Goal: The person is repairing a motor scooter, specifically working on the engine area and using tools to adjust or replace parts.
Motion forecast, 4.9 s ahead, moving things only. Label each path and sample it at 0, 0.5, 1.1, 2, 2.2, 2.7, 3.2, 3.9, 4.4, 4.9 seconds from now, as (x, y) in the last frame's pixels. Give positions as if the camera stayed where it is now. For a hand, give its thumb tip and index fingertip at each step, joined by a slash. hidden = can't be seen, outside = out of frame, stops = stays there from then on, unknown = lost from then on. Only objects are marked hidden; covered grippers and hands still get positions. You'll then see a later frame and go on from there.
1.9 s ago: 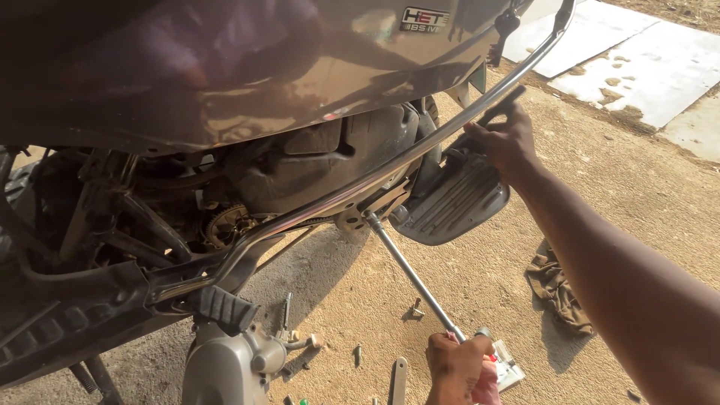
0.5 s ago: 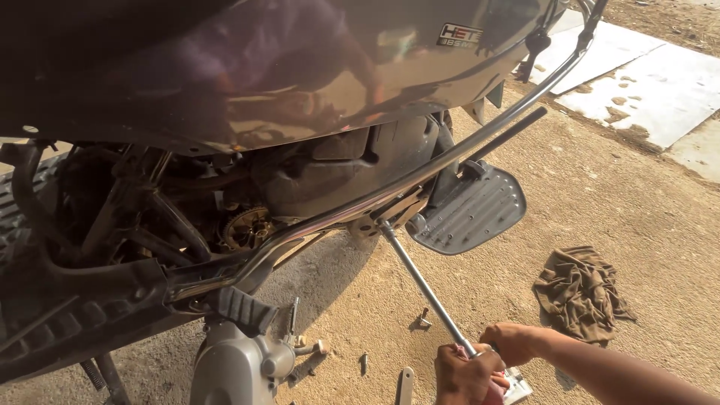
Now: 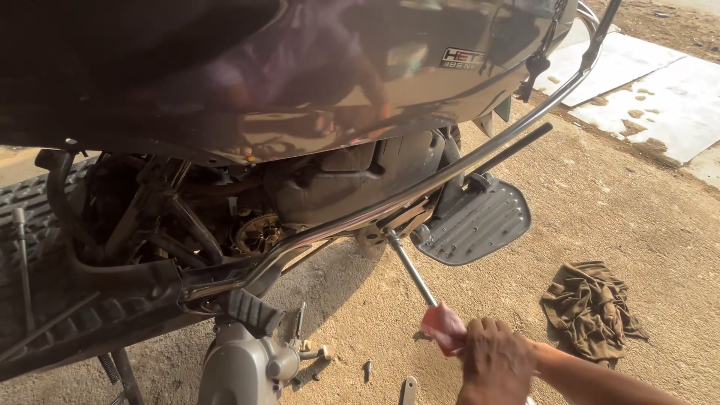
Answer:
ratchet wrench with long extension bar: (425, 292) (433, 302) (435, 302) (431, 305) (432, 305) (434, 304) (432, 306) (433, 309) (460, 336) (451, 333)
pink rag: hidden hidden (429, 335) (430, 339) (431, 337) (431, 336) (427, 343) (418, 352) (408, 286) (406, 277)
right hand: (471, 388)/(465, 384) (449, 348)/(454, 341) (452, 349)/(457, 341) (449, 348)/(456, 343) (449, 347)/(458, 345) (452, 348)/(460, 342) (454, 343)/(457, 356) (496, 386)/(484, 383) (514, 390)/(520, 386) (476, 398)/(477, 378)

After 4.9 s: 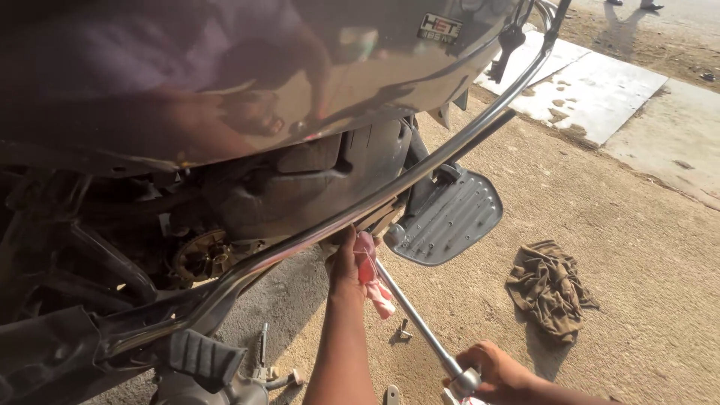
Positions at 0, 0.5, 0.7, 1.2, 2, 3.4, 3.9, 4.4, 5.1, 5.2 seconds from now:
ratchet wrench with long extension bar: (429, 335) (436, 333) (439, 328) (444, 344) (458, 399) (396, 349) stops
pink rag: (372, 276) (371, 281) (372, 287) (369, 288) (321, 356) (319, 370) (371, 361) (360, 347) (367, 313) (379, 306)
forked clutch holder tool with black handle: (443, 168) (443, 168) (443, 168) (443, 168) (443, 168) (350, 270) (357, 273) (391, 269) (458, 261) (462, 263)
left hand: (353, 222)/(357, 227) (358, 226)/(354, 234) (359, 231)/(354, 234) (353, 241)/(353, 240) (320, 329)/(321, 330) (354, 316)/(346, 308) (361, 334)/(355, 322) (350, 319)/(342, 317) (360, 283)/(371, 277) (372, 276)/(382, 273)
right hand: (454, 390)/(454, 368) (434, 387)/(430, 375) (445, 373)/(435, 367) (467, 351)/(436, 359) outside (378, 275)/(366, 259) (378, 274)/(366, 266) (390, 283)/(388, 277) (434, 273)/(419, 259) (446, 274)/(434, 253)

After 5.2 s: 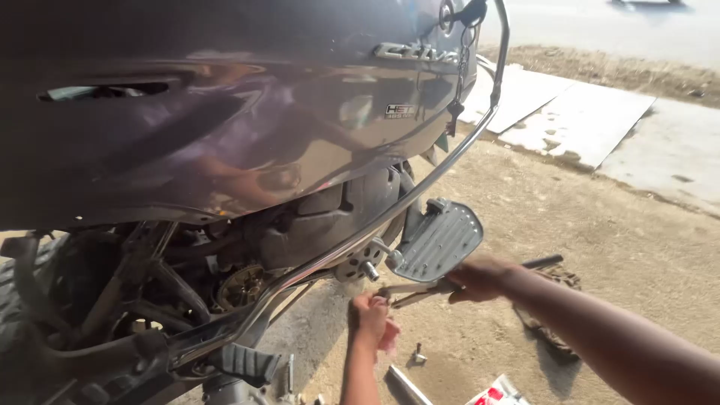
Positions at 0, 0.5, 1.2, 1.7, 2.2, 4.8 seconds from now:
pink rag: (388, 332) (389, 299) (381, 288) (386, 306) (396, 302) hidden
forked clutch holder tool with black handle: (450, 285) (444, 250) (396, 251) (391, 255) (390, 246) (418, 205)
left hand: (380, 305)/(389, 302) (379, 269)/(388, 272) (370, 256)/(379, 266) (369, 254)/(381, 284) (369, 247)/(384, 267) unknown
right hand: (447, 298)/(435, 281) (436, 263)/(432, 251) (435, 243)/(424, 246) (433, 246)/(422, 251) (461, 214)/(461, 210) (435, 180)/(442, 173)

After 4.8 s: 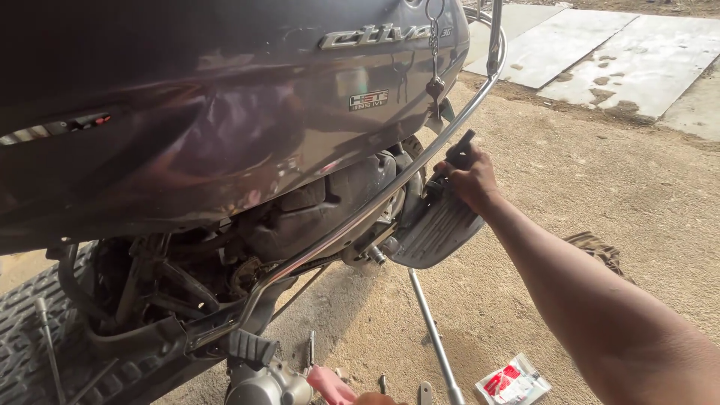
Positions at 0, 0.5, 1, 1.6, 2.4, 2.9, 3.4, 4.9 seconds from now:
ratchet wrench with long extension bar: hidden hidden (430, 334) (434, 333) (433, 327) (430, 336) (418, 340) (401, 318)
pink rag: hidden hidden (339, 368) (336, 388) (326, 402) outside outside outside
right hand: (440, 165)/(448, 155) (441, 164)/(449, 154) (442, 165)/(450, 155) (441, 167)/(451, 157) (440, 164)/(446, 155) (443, 168)/(451, 166) (456, 259)/(459, 292) (425, 321)/(425, 348)

